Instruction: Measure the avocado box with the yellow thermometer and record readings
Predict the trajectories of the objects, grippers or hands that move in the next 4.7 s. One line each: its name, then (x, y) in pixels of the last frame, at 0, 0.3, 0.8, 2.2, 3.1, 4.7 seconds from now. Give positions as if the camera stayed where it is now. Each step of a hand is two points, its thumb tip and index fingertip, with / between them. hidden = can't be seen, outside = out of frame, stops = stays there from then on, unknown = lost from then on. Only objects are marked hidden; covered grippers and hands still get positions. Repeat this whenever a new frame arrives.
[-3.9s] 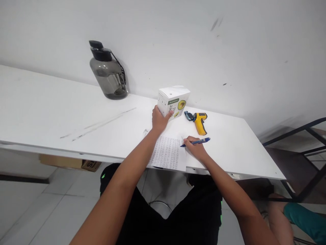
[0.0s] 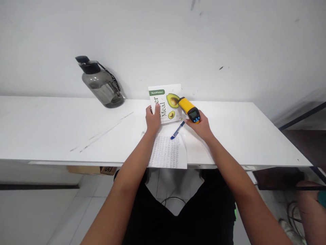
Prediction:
yellow infrared thermometer: (190, 110) (187, 114) (186, 114) (198, 110) (197, 109) (204, 117)
blue pen: (178, 130) (178, 130) (178, 130) (178, 130) (178, 130) (184, 118)
left hand: (157, 103)/(155, 107) (160, 104)/(154, 104) (165, 107)/(157, 103) (159, 103)/(154, 105) stops
right hand: (185, 119)/(189, 114) (183, 123)/(185, 118) (184, 123)/(185, 119) (190, 115)/(195, 113) (189, 116)/(193, 111) (191, 121)/(189, 117)

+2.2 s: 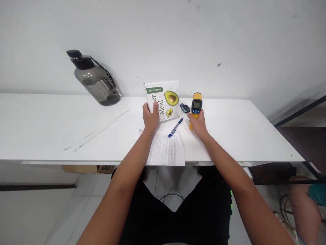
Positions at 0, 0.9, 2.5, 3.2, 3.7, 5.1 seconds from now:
white avocado box: (162, 101) (165, 101) (164, 100) (173, 100) stops
yellow infrared thermometer: (196, 108) (194, 107) (202, 114) stops
blue pen: (176, 127) (176, 127) (181, 116) (189, 140) stops
left hand: (156, 101)/(151, 103) (158, 102)/(153, 102) (157, 103)/(152, 101) (170, 110)/(158, 104) stops
right hand: (188, 113)/(193, 111) (187, 114)/(191, 109) (189, 118)/(187, 115) (177, 137)/(181, 144) (177, 138)/(179, 144) (178, 137)/(182, 144)

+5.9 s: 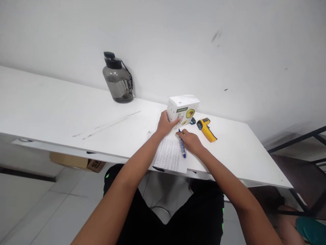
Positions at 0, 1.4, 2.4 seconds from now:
white avocado box: (183, 111) (177, 107) (182, 108)
yellow infrared thermometer: (206, 129) (201, 120) (193, 125)
blue pen: (182, 143) (171, 144) (171, 144)
left hand: (180, 119)/(170, 112) (172, 113)/(161, 100) (174, 117)/(164, 101)
right hand: (181, 139)/(176, 136) (195, 130)/(198, 125) (190, 133)/(192, 126)

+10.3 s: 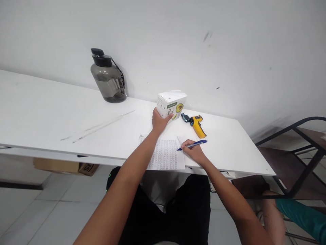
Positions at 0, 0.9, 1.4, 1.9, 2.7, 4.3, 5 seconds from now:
blue pen: (193, 145) (193, 145) (193, 145) (193, 145) (196, 144) (172, 138) (172, 138)
right hand: (180, 147)/(183, 148) (180, 147)/(183, 149) (181, 146)/(183, 148) (181, 146)/(183, 149) (184, 143)/(186, 146) (186, 127)/(185, 120) unknown

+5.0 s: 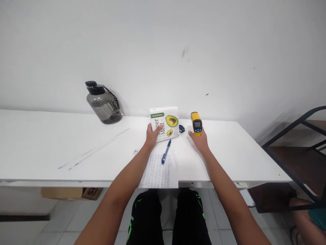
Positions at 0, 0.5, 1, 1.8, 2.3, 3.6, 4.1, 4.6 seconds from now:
yellow infrared thermometer: (186, 134) (180, 134) (182, 134) (184, 132) (191, 126) (193, 136) stops
blue pen: (166, 152) (166, 152) (166, 152) (166, 152) (166, 152) (181, 143) (188, 166) (183, 163)

